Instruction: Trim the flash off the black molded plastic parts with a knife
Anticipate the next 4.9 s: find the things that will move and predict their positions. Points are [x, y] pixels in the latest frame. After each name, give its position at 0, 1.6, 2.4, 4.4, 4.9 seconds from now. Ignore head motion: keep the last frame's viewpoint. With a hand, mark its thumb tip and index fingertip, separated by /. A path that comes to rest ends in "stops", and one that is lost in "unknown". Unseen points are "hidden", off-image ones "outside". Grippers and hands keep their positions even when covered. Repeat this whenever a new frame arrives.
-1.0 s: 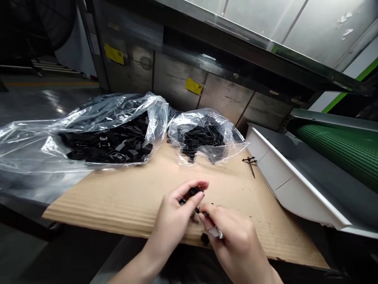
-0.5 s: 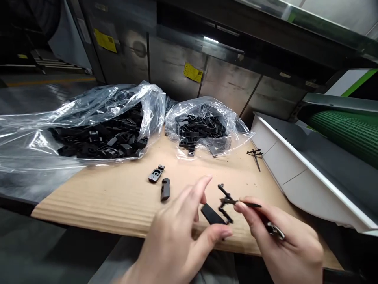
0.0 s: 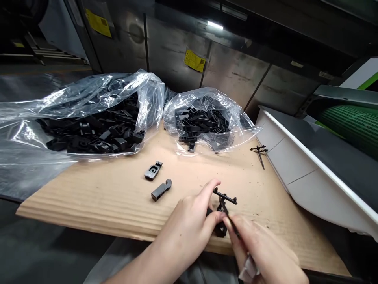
small craft knife with white handle: [245, 263] hidden [236, 248] hidden hidden
black plastic branched sprue: [224, 202] [264, 178] stops
left hand: [215, 212]/[222, 183] [216, 229]/[216, 238] [215, 231]/[217, 238] [218, 233]/[222, 226] [220, 227]/[221, 222]

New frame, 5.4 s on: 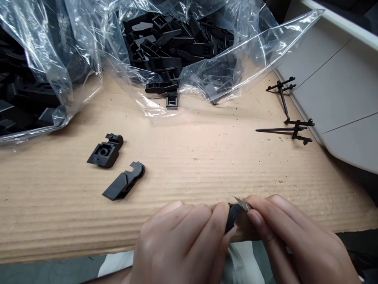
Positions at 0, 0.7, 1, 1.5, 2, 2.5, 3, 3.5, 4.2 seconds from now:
small craft knife with white handle: hidden [249, 272] [297, 242] [263, 237] [229, 233] [225, 231] hidden [258, 234] [249, 219]
long black plastic part with square slot: [232, 217] [230, 219] [216, 218] [204, 222] [207, 233] [207, 236] [261, 230] [215, 213] [225, 220]
left hand: [237, 226]/[227, 206] [219, 229]/[232, 220] [222, 226]/[224, 218] [189, 207]/[195, 213] [194, 220]/[196, 243] [206, 219]/[198, 250] [254, 238]/[233, 186] [221, 215]/[234, 221] [224, 228]/[237, 233]

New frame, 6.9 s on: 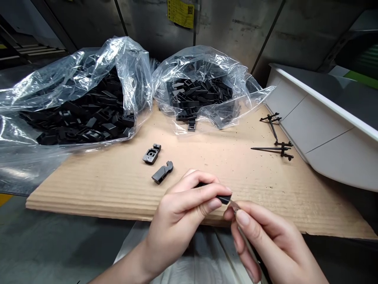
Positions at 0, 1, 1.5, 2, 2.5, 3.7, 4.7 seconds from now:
small craft knife with white handle: [241, 221] [241, 223] [249, 238] [271, 216] [257, 235] [233, 232] [233, 207]
long black plastic part with square slot: [217, 194] [219, 195] [216, 193] [219, 199] [214, 207] [214, 207] [214, 212]
left hand: [218, 198]/[235, 198] [217, 199]/[234, 198] [218, 200]/[239, 195] [218, 192]/[226, 203] [210, 194]/[219, 215] [215, 193]/[213, 219] [213, 196]/[215, 223]
right hand: [232, 211]/[235, 248] [230, 213]/[236, 252] [242, 219]/[241, 239] [255, 206]/[244, 199] [238, 193]/[225, 189] [230, 237]/[223, 251] [233, 220]/[220, 209]

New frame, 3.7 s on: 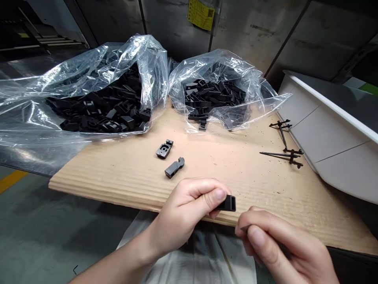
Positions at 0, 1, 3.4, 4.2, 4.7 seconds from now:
small craft knife with white handle: [245, 229] [244, 206] [251, 209] [240, 216] [243, 211]
black plastic part with hooked end: [174, 167] [174, 167] [230, 200] [232, 205] [232, 206]
left hand: [228, 190]/[224, 215] [226, 193]/[226, 219] [227, 204]/[240, 202] stops
right hand: [242, 233]/[235, 246] [242, 219]/[231, 206] [250, 220]/[245, 201] [245, 223]/[239, 223] [247, 223]/[241, 222]

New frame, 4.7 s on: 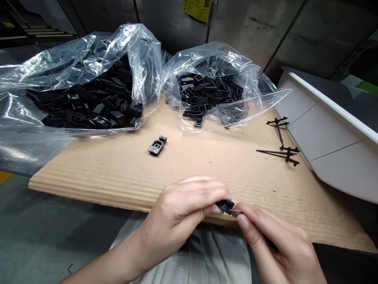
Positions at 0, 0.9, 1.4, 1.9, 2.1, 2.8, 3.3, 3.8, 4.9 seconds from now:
small craft knife with white handle: [237, 211] [224, 243] [238, 209] [241, 210] [247, 201] [248, 215] [248, 223] [253, 239] [244, 212]
black plastic part with hooked end: [225, 207] [229, 203] [224, 197] [226, 205] [231, 218] [232, 211] [237, 222] [234, 214] [232, 210]
left hand: [220, 205]/[235, 205] [215, 203]/[235, 199] [219, 201]/[232, 199] [223, 207]/[235, 208] [231, 221]/[246, 230] [218, 215]/[241, 215] [222, 214]/[243, 215] [221, 211]/[241, 207] [225, 211]/[247, 208]
right hand: [241, 223]/[235, 223] [228, 243]/[234, 280] [245, 225]/[230, 211] [242, 223]/[235, 214] [249, 216]/[244, 203] [256, 221]/[252, 237] [246, 215]/[260, 250] [248, 229]/[243, 255] [249, 230]/[238, 214]

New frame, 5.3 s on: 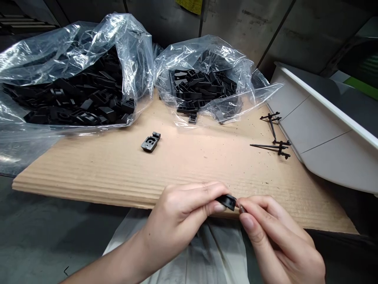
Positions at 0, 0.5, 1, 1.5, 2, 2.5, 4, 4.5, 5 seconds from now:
small craft knife with white handle: [240, 207] [239, 204] [241, 210] [242, 213] [236, 207] [238, 215] [233, 210] [242, 208] [233, 208]
left hand: [220, 201]/[239, 196] [220, 205]/[241, 199] [221, 204]/[242, 203] [223, 201]/[237, 200] [223, 204]/[239, 201] [222, 200]/[233, 194] [219, 202]/[235, 205] [220, 194]/[234, 203] [220, 195]/[231, 209]
right hand: [241, 221]/[232, 207] [241, 220]/[231, 209] [242, 209]/[231, 211] [248, 215]/[236, 216] [240, 214]/[228, 213] [241, 222]/[229, 223] [235, 217]/[224, 217] [243, 220]/[237, 221] [238, 217]/[231, 221]

